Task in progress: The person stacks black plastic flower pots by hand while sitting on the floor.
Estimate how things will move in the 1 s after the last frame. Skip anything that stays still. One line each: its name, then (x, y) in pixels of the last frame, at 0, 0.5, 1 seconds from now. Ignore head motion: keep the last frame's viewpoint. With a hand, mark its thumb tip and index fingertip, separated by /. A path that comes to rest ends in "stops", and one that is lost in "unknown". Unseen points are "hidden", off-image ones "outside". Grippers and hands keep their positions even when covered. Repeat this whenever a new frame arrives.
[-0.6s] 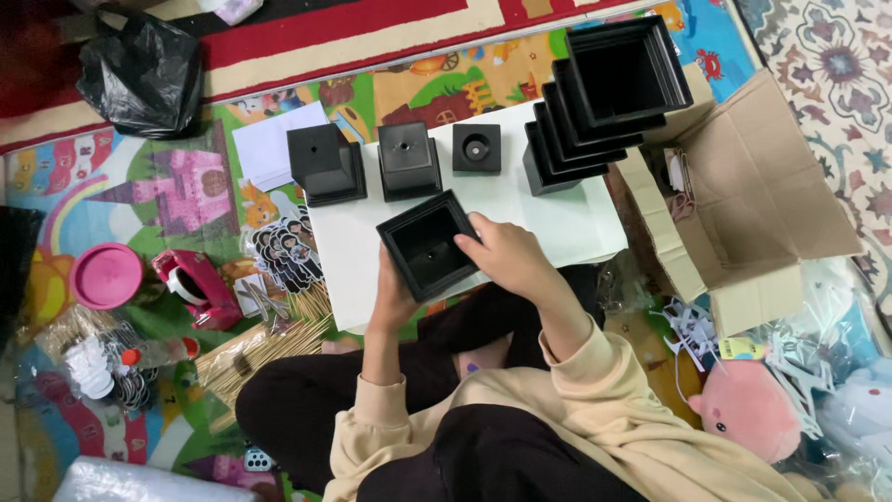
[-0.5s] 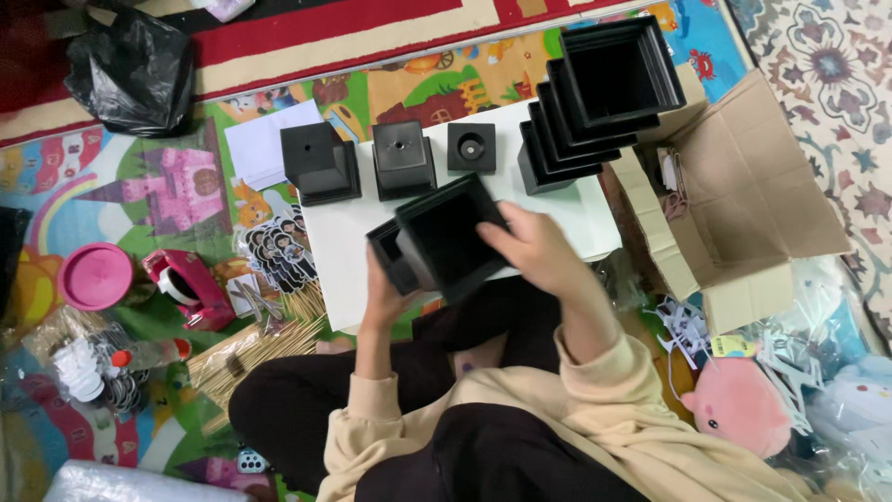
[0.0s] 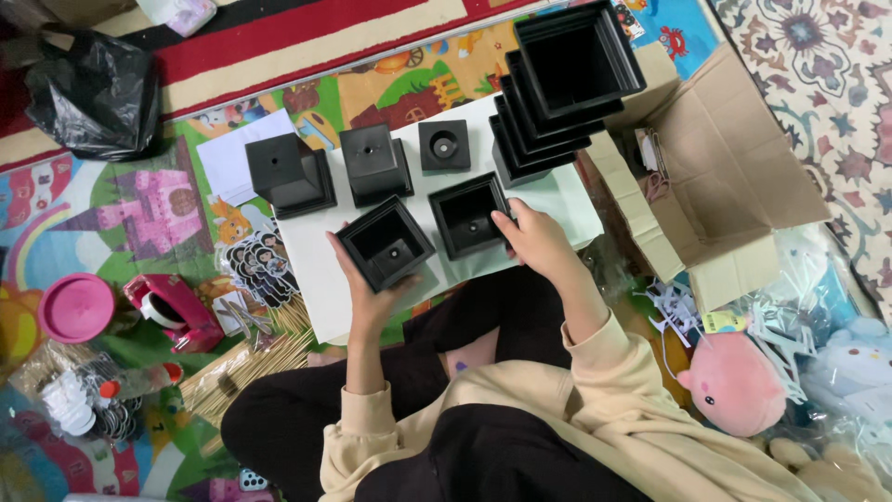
left hand: (438, 284)/(324, 224) (506, 150)/(468, 124) (521, 92)/(518, 89)
right hand: (493, 220)/(507, 234) (607, 130)/(640, 95) (593, 112)/(575, 95)

